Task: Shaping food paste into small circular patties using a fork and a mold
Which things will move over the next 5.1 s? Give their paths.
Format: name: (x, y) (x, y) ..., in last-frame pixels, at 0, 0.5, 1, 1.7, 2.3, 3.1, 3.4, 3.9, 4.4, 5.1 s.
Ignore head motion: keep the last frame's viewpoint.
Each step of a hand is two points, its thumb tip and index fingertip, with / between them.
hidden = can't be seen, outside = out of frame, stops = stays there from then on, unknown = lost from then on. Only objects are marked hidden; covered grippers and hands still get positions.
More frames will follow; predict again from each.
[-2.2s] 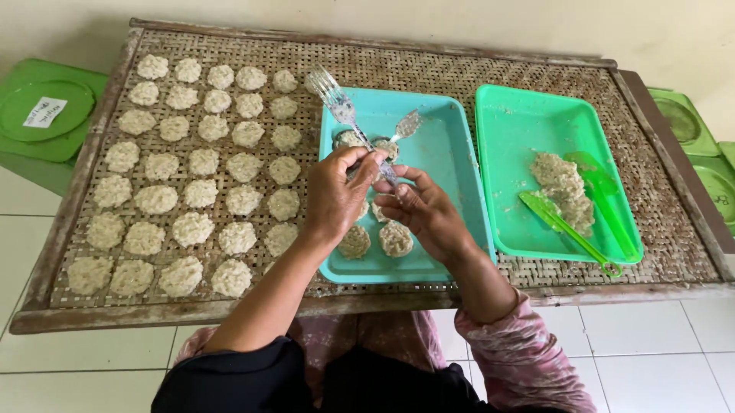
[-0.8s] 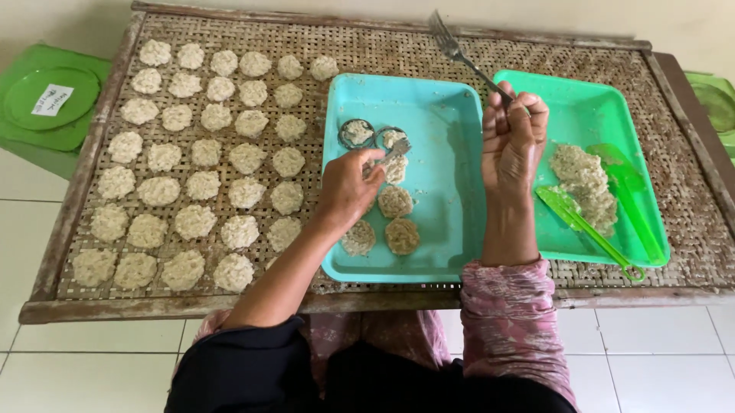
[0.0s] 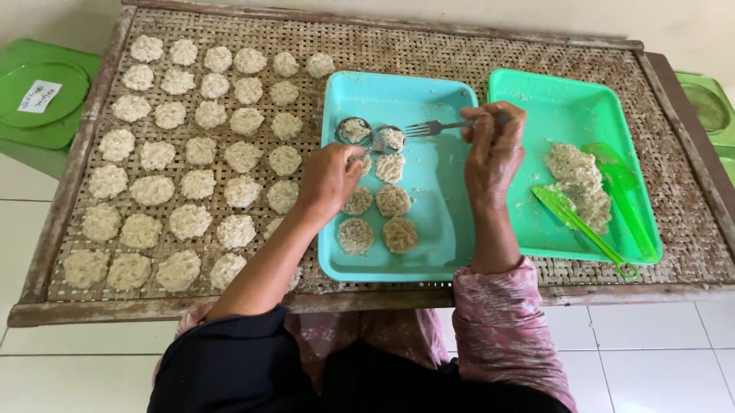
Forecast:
large metal fork: (456, 124) (431, 136) (439, 127) (425, 131) (423, 128) (434, 137) (437, 134) (421, 138) (415, 130) (420, 137)
small metal fork: (364, 153) (371, 155) (366, 158) (364, 154) (364, 151) (369, 151) (370, 157) (343, 148) (347, 147) (354, 147)
left hand: (359, 166)/(365, 154) (367, 164)/(375, 152) (361, 169)/(364, 158) (361, 167)/(365, 157) (367, 162)/(369, 152) (366, 160)/(373, 151) (367, 167)/(374, 159) (344, 158)/(350, 148) (346, 162)/(352, 151) (354, 164)/(360, 154)
right hand: (487, 112)/(489, 109) (453, 122)/(459, 116) (470, 120)/(467, 116) (451, 126)/(450, 123) (444, 127)/(440, 124) (460, 127)/(456, 124) (466, 126)/(462, 123) (451, 128)/(447, 126) (442, 123)/(438, 121) (450, 126)/(444, 125)

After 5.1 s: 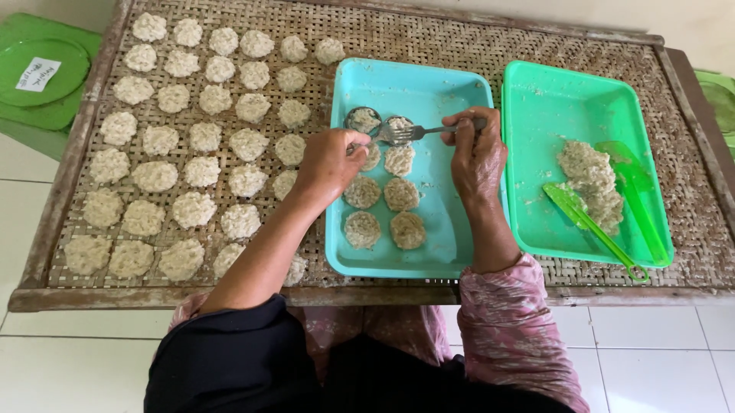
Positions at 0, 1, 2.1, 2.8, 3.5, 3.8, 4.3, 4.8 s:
large metal fork: (435, 130) (443, 119) (432, 126) (434, 126) (439, 133) (450, 125) (446, 128) (451, 132)
small metal fork: (366, 138) (367, 138) (364, 135) (366, 141) (365, 141) (374, 142) (380, 150) (374, 148)
right hand: (468, 120)/(461, 119) (471, 115)/(469, 111) (459, 118)/(457, 119) (463, 117)/(459, 117) (469, 117)/(464, 120) (478, 116)/(471, 115) (478, 116)/(470, 116) (489, 117)/(480, 118)

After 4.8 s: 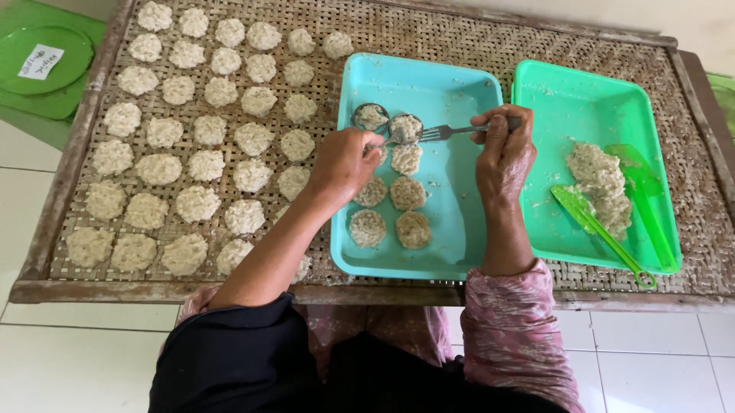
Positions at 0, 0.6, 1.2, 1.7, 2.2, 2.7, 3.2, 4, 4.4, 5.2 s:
large metal fork: (463, 130) (462, 130) (463, 123) (452, 119) (457, 124) (452, 121) (416, 107) (412, 115) (408, 111) (413, 118)
small metal fork: (384, 143) (389, 145) (384, 146) (377, 134) (383, 136) (342, 123) (345, 130) (344, 142) (345, 138) (350, 140)
left hand: (377, 156)/(384, 146) (384, 158)/(391, 149) (381, 157)/(386, 146) (378, 145)/(382, 133) (388, 146)/(391, 136) (342, 135)/(345, 125) (344, 144)/(350, 134) (341, 153)/(341, 143) (344, 149)/(344, 142) (349, 154)/(352, 144)
right hand: (503, 116)/(493, 117) (504, 117)/(495, 117) (495, 117)/(491, 117) (478, 117)/(472, 116) (488, 117)/(481, 117) (496, 111)/(487, 111) (438, 92)/(433, 92) (444, 105)/(436, 105) stops

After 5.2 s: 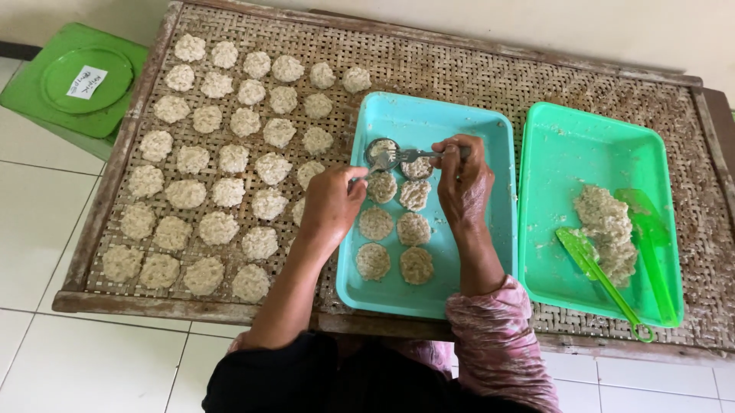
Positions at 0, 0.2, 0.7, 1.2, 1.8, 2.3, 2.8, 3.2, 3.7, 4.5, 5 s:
large metal fork: (428, 154) (428, 154) (429, 152) (427, 148) (416, 149) (409, 153) (420, 147) (417, 143) (416, 154) (427, 153) (424, 154)
small metal fork: (367, 172) (364, 172) (362, 172) (359, 171) (343, 161) (342, 167) (346, 167) (353, 171) (348, 171) (361, 173) (353, 166)
left hand: (366, 186)/(369, 175) (364, 186)/(366, 177) (360, 186)/(363, 176) (358, 187)/(360, 176) (337, 175)/(338, 161) (339, 181)/(341, 168) (341, 183)/(344, 169) (348, 186)/(350, 173) (345, 187)/(346, 174) (360, 186)/(361, 176) (348, 177)/(350, 167)
right hand: (455, 144)/(446, 145) (458, 144)/(452, 143) (457, 147)/(449, 146) (452, 146)/(443, 145) (441, 148)/(431, 148) (434, 148)/(426, 147) (446, 144)/(438, 142) (439, 144)/(430, 141) (442, 147)/(436, 145) (455, 147)/(446, 147) (444, 149)/(437, 151)

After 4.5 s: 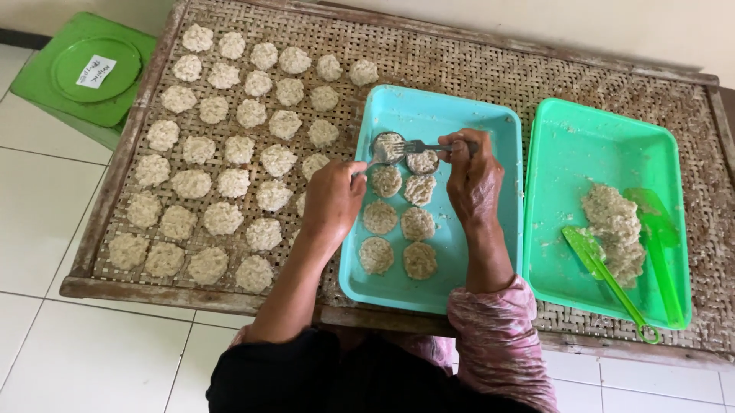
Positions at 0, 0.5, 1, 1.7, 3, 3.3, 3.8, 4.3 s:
large metal fork: (434, 147) (430, 147) (431, 151) (433, 150) (438, 156) (432, 147) (430, 151) (461, 148)
small metal fork: (366, 166) (358, 159) (357, 161) (371, 166) (372, 177) (366, 161) (369, 164) (383, 169)
left hand: (365, 179)/(367, 169) (353, 170)/(355, 160) (356, 175)/(355, 161) (371, 180)/(373, 168) (372, 189)/(374, 180) (364, 173)/(367, 163) (365, 180)/(366, 170) (382, 182)/(384, 170)
right hand: (462, 141)/(453, 140) (452, 143)/(445, 145) (453, 145)/(446, 145) (456, 142)/(448, 144) (465, 144)/(457, 146) (455, 143)/(447, 143) (455, 146)/(448, 145) (491, 141)/(484, 140)

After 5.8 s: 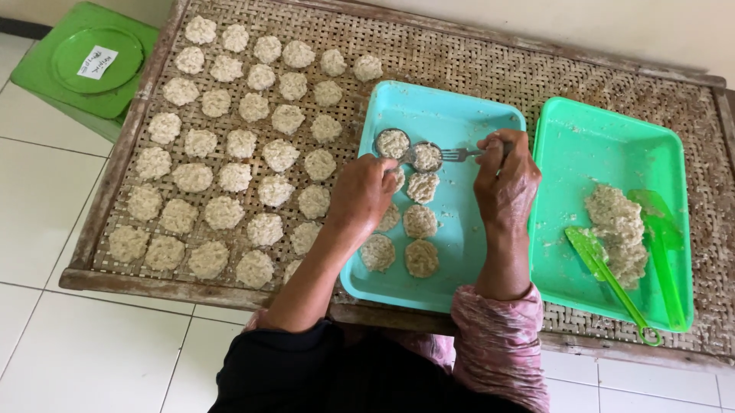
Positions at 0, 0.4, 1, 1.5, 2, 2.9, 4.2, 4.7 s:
large metal fork: (475, 153) (471, 158) (494, 118) (392, 239) (476, 177) (475, 118) (437, 161) (426, 163)
small metal fork: (396, 164) (398, 164) (395, 174) (417, 252) (379, 256) (378, 252) (371, 259) (372, 263)
left hand: (392, 180)/(394, 167) (392, 181)/(395, 168) (388, 193)/(393, 179) (381, 263)/(387, 289) (368, 275)/(375, 256) (361, 275)/(371, 258) (359, 283)/(367, 261) (361, 286)/(370, 267)
right hand: (500, 139)/(492, 144) (496, 143)/(488, 148) (523, 135)/(511, 125) (398, 299)/(384, 300) (534, 183)/(533, 187) (516, 94)/(509, 98) (472, 150)/(475, 153) (456, 160)/(460, 158)

